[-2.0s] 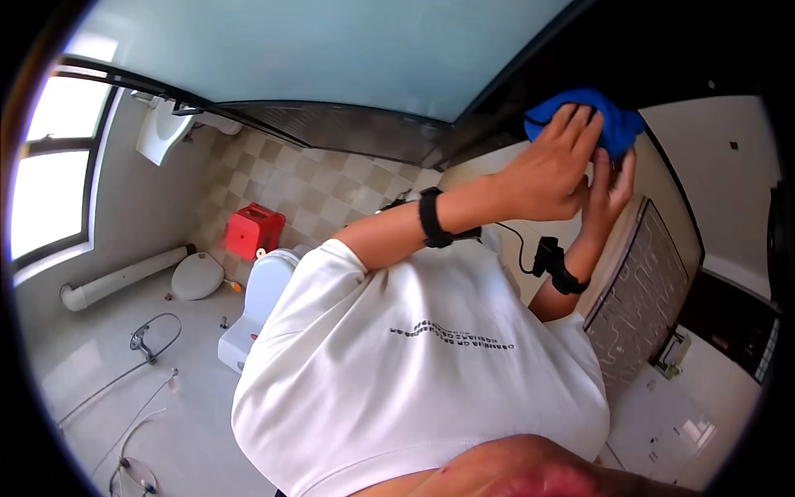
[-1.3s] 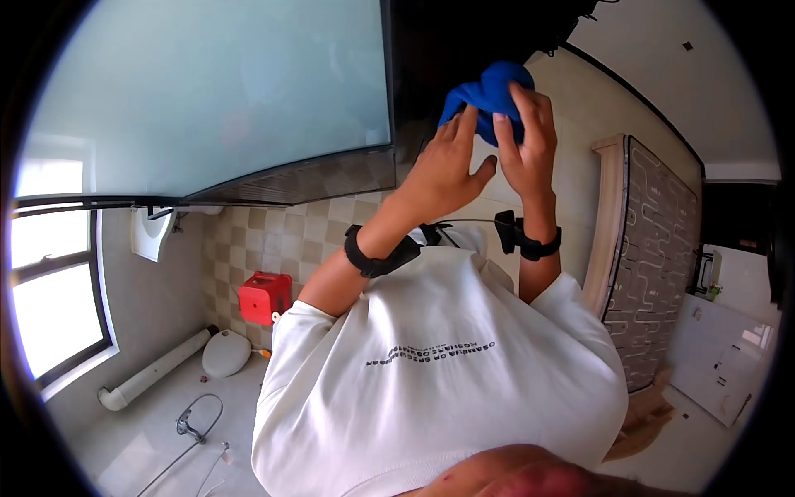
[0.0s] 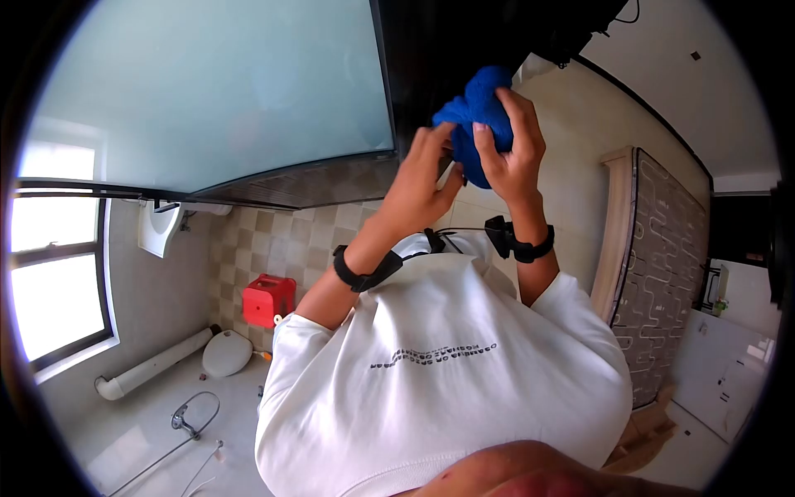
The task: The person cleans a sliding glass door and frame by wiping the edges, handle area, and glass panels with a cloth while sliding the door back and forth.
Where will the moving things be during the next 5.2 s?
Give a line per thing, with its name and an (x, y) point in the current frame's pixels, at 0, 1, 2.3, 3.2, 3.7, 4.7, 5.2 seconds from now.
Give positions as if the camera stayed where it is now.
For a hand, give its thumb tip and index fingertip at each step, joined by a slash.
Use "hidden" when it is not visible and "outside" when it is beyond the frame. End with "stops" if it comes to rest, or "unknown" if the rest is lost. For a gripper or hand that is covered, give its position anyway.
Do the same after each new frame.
blue cloth: (478, 119) (427, 91) (419, 100) (416, 129) (435, 100) (310, 195) (350, 195)
frosted glass door with dark lower panel: (255, 127) (255, 127) (255, 127) (255, 127) (255, 127) (239, 163) (238, 163)
left hand: (452, 166)/(445, 114) (415, 138)/(410, 92) (401, 131)/(398, 99) (402, 159)/(402, 129) (334, 124)/(344, 111) (184, 208)/(187, 203) (173, 203)/(168, 203)
right hand: (471, 114)/(488, 78) (438, 98)/(451, 64) (450, 105)/(449, 77) (423, 137)/(423, 117) (440, 96)/(450, 68) (316, 185)/(329, 172) (347, 180)/(365, 170)

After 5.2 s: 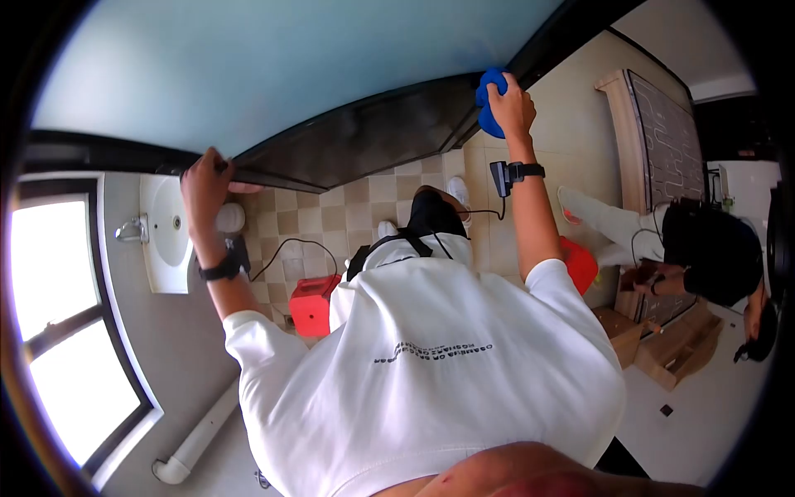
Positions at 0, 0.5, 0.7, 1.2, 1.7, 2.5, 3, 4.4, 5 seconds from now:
blue cloth: (489, 99) (442, 118) (496, 87) (420, 113) (348, 155) (372, 123) (416, 96) (297, 110) (257, 111)
frosted glass door with dark lower panel: (335, 77) (326, 75) (322, 77) (324, 87) (328, 92) (321, 79) (329, 59) (335, 46) (335, 46)
left hand: (226, 158)/(217, 160) (220, 143)/(214, 154) (221, 144)/(215, 156) (224, 159)/(221, 171) (231, 169)/(227, 182) (219, 135)/(214, 150) (221, 102)/(215, 112) (259, 156)/(257, 134) (272, 113)/(261, 105)
right hand: (490, 80)/(500, 71) (453, 93)/(463, 77) (475, 81)/(482, 68) (443, 86)/(456, 77) (345, 130)/(354, 111) (367, 112)/(372, 90) (415, 83)/(426, 65) (291, 94)/(308, 76) (271, 109)/(292, 85)

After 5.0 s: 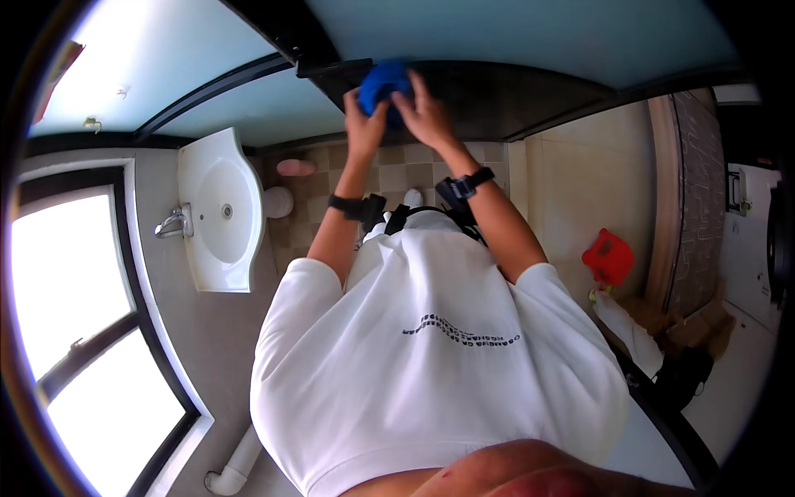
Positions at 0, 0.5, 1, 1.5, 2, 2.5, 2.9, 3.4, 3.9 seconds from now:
blue cloth: (385, 88) (438, 98) (358, 106) (531, 99) (599, 117) (465, 109) (427, 107) (461, 75) (452, 86)
frosted glass door with dark lower panel: (491, 37) (491, 37) (491, 37) (491, 37) (484, 28) (440, 33) (437, 46) (430, 30) (442, 23)
left hand: (405, 94)/(386, 81) (383, 86)/(407, 96) (320, 111)/(322, 106) (522, 135)/(524, 99) (406, 62)/(410, 55) (356, 77)/(358, 75) (260, 71)/(258, 53) (194, 9)/outside (212, 13)/(233, 15)
right hand: (415, 92)/(434, 67) (431, 103)/(448, 68) (385, 109)/(385, 74) (518, 104)/(545, 85) (602, 113)/(618, 110) (433, 115)/(453, 87) (447, 100)/(468, 83) (420, 72)/(463, 59) (431, 108)/(448, 78)

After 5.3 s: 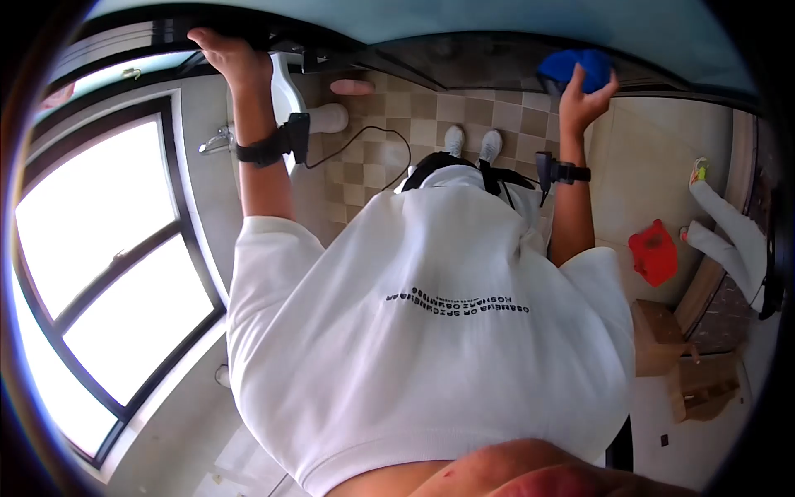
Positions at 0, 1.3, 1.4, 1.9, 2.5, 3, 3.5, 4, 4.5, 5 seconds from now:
blue cloth: (574, 68) (427, 69) (390, 71) (463, 60) (395, 83) (522, 74) (589, 309) (601, 353) (579, 341) (619, 410)
frosted glass door with dark lower panel: (478, 19) outside outside outside (320, 10) outside hidden hidden hidden hidden
left hand: (185, 44)/(204, 9) (177, 64)/(195, 22) (179, 61)/(197, 17) (180, 63)/(210, 21) (186, 66)/(225, 36) (185, 42)/(215, 31) (598, 284)/(629, 267) (605, 359)/(615, 356) (598, 334)/(612, 335) (640, 406)/(648, 406)
right hand: (578, 56)/(606, 60) (416, 74)/(423, 41) (383, 83)/(378, 50) (469, 63)/(476, 34) (400, 82)/(387, 58) (488, 106)/(481, 79) (576, 316)/(607, 311) (577, 350)/(590, 354) (547, 355)/(540, 345) (581, 422)/(596, 400)

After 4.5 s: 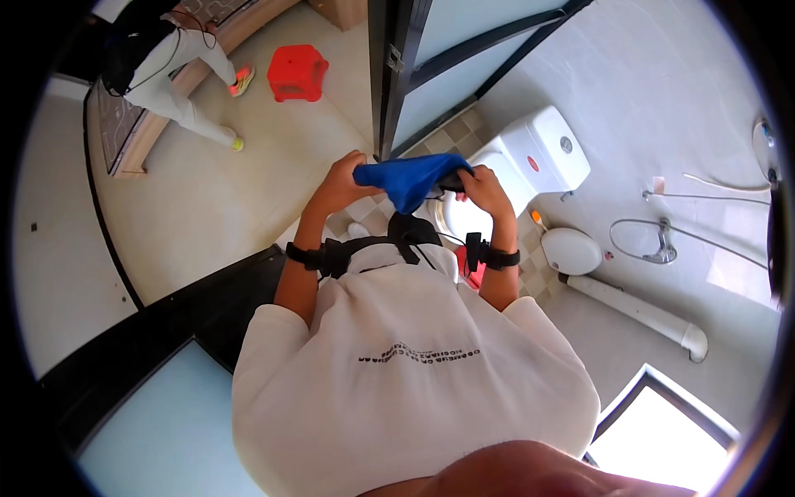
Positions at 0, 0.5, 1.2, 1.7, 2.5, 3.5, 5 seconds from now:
blue cloth: (412, 178) (381, 65) (383, 122) (390, 108) (385, 86) (423, 97) (431, 96)
left hand: (381, 185)/(364, 171) (340, 41)/(321, 46) (324, 90)/(340, 107) (387, 114)/(377, 107) (374, 75)/(365, 69) (421, 104)/(414, 103) outside
right hand: (463, 176)/(463, 191) (455, 102)/(418, 104) (435, 124)/(413, 127) (402, 115)/(400, 110) (416, 139)/(424, 133) (428, 115)/(428, 93) (447, 78)/(450, 60)

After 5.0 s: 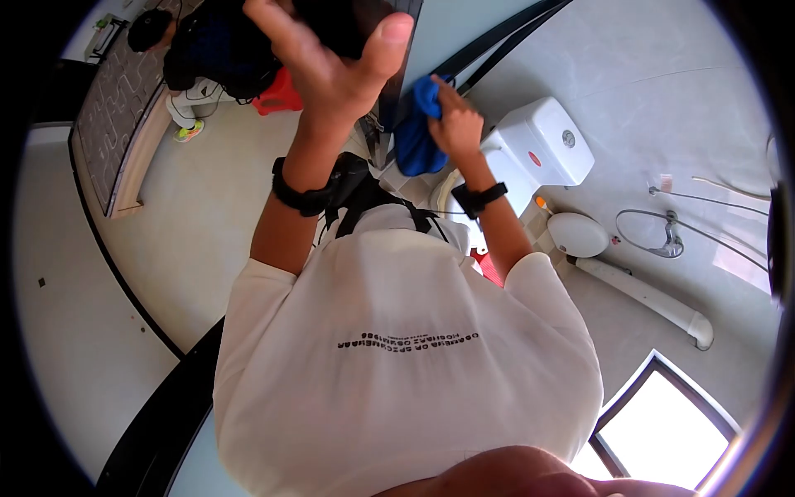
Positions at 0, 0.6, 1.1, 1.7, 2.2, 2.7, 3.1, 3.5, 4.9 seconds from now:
blue cloth: (420, 127) (504, 42) (544, 24) (481, 58) (418, 143) (477, 86) (457, 89) (404, 180) (207, 351)
left hand: (379, 25)/outside (337, 48)/outside (345, 76)/(274, 23) (360, 46)/outside (391, 35)/outside (386, 44)/outside (413, 32)/outside (397, 98)/(308, 31) (211, 356)/(221, 357)
right hand: (436, 103)/(437, 81) (502, 26)/(518, 18) (542, 5)/(555, 3) (476, 61)/(490, 41) (435, 141)/(412, 110) (489, 76)/(483, 46) (468, 83)/(467, 53) (402, 156)/(412, 143) (195, 349)/(193, 340)

